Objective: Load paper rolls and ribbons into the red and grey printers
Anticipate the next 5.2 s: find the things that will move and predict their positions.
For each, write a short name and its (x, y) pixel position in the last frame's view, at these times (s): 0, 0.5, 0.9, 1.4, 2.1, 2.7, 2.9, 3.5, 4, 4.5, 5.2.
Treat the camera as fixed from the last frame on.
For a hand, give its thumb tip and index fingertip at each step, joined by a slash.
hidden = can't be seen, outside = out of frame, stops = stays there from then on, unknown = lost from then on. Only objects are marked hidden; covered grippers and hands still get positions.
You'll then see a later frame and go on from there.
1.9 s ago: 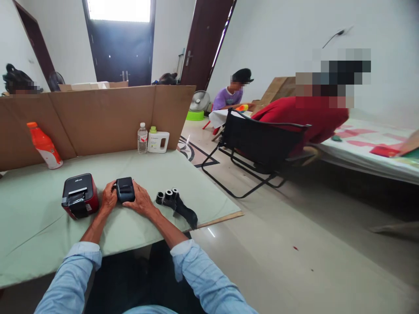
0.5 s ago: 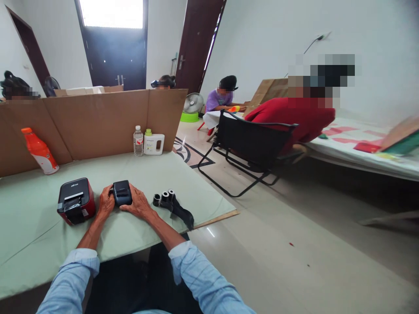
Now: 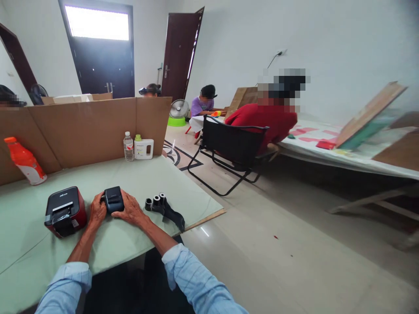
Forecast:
right hand: (112, 216)/(119, 189) (112, 216)/(118, 189) (111, 216)/(118, 188) (108, 213)/(117, 186) (109, 219)/(119, 191) (112, 226)/(123, 191) (111, 223)/(121, 191) (109, 211)/(119, 187) stops

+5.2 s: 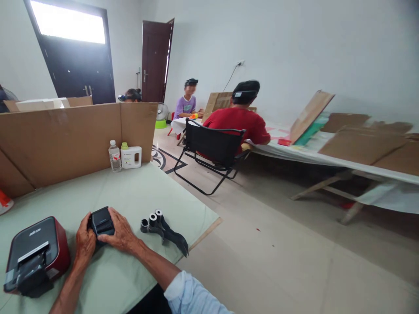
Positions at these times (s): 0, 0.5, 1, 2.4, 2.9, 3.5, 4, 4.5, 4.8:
left hand: (91, 229)/(91, 213) (91, 229)/(90, 213) (93, 233)/(94, 215) (91, 231)/(96, 224) (99, 232)/(101, 222) (101, 230)/(104, 227) (101, 226)/(104, 229) (105, 239)/(97, 217) (104, 240)/(95, 220)
right hand: (98, 241)/(106, 208) (98, 242)/(107, 208) (101, 251)/(110, 210) (104, 250)/(111, 211) (105, 240)/(107, 217) (110, 233)/(107, 222) (107, 230)/(102, 224) (107, 230)/(102, 233) (109, 231)/(103, 232)

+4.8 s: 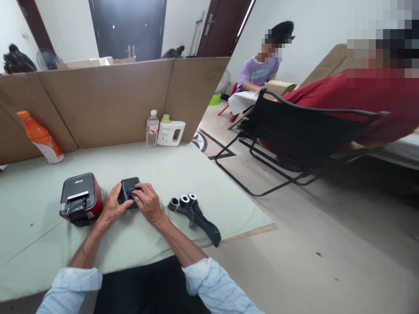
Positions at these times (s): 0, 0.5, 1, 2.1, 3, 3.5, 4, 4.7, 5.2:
left hand: (130, 201)/(124, 183) (133, 206)/(125, 190) (133, 207)/(125, 192) (119, 194)/(123, 194) (123, 192)/(123, 186) (124, 189)/(122, 184) (124, 182)/(125, 177) (129, 184)/(130, 186) (131, 188)/(130, 185)
right hand: (135, 195)/(130, 194) (136, 195)/(131, 194) (137, 195)/(133, 193) (137, 196)/(138, 183) (130, 201)/(138, 183) (130, 200)/(139, 181) (133, 197)/(137, 182) (136, 188)/(133, 176) (136, 182)/(131, 178)

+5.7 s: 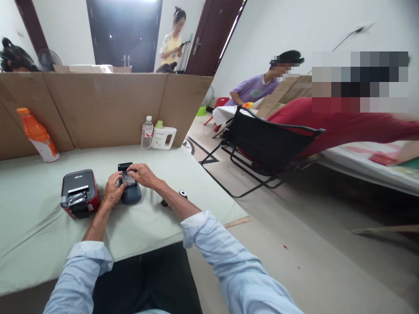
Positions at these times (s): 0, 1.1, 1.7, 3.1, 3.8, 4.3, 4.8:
black ribbon roll: (170, 199) (170, 199) (170, 193) (131, 181) (130, 184) stops
white paper roll with dark printed end: (128, 176) (161, 201) (167, 199) stops
left hand: (126, 183)/(125, 179) (152, 201)/(162, 199) (165, 197)/(168, 190) (124, 181)/(127, 176) (124, 184)/(128, 179) (124, 184)/(128, 179) (123, 185)/(129, 183)
right hand: (128, 173)/(125, 175) (172, 216)/(167, 217) (192, 216)/(186, 212) (139, 211)/(137, 199) (139, 190)/(134, 178) (138, 185)/(130, 183) (138, 185)/(130, 185)

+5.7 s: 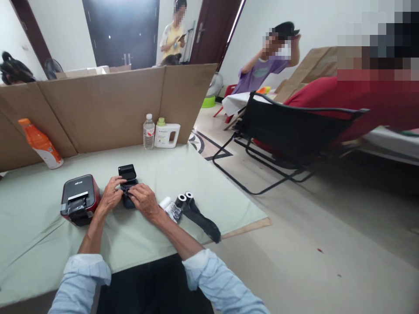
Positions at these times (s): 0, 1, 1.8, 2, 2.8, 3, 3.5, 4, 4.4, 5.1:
red and black printer: (81, 199) (81, 199) (81, 199) (81, 199) (81, 199) (81, 199) (84, 198) (83, 198) (73, 199) (68, 201)
left hand: (120, 191)/(126, 183) (120, 192)/(126, 182) (131, 206)/(126, 185) (131, 206)/(127, 186) (130, 206)/(122, 183) (130, 211)/(122, 185) (96, 188)/(77, 175) (90, 186)/(74, 175) (81, 187)/(66, 179) (124, 206)/(120, 181)
right hand: (130, 195)/(126, 194) (131, 198)/(126, 195) (129, 201)/(133, 183) (129, 201)/(133, 184) (127, 204)/(133, 181) (127, 204)/(134, 181) (124, 205)/(132, 180) stops

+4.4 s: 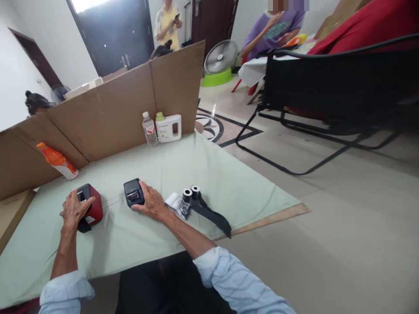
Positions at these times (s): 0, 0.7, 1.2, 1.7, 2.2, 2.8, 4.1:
white paper roll with dark printed end: (174, 201) (174, 201) (174, 201) (174, 201) (174, 201) (172, 203) (169, 194)
left hand: (92, 195)/(80, 189) (134, 207)/(127, 185) (135, 208)/(126, 187) (135, 208)/(126, 186) (136, 207)/(127, 185) (139, 209)/(129, 185) (138, 204)/(134, 190)
right hand: (133, 207)/(137, 181) (133, 208)/(136, 182) (134, 210)/(136, 183) (134, 210)/(136, 184) (134, 208)/(136, 184) (167, 205)/(162, 191) (164, 219)/(159, 214)

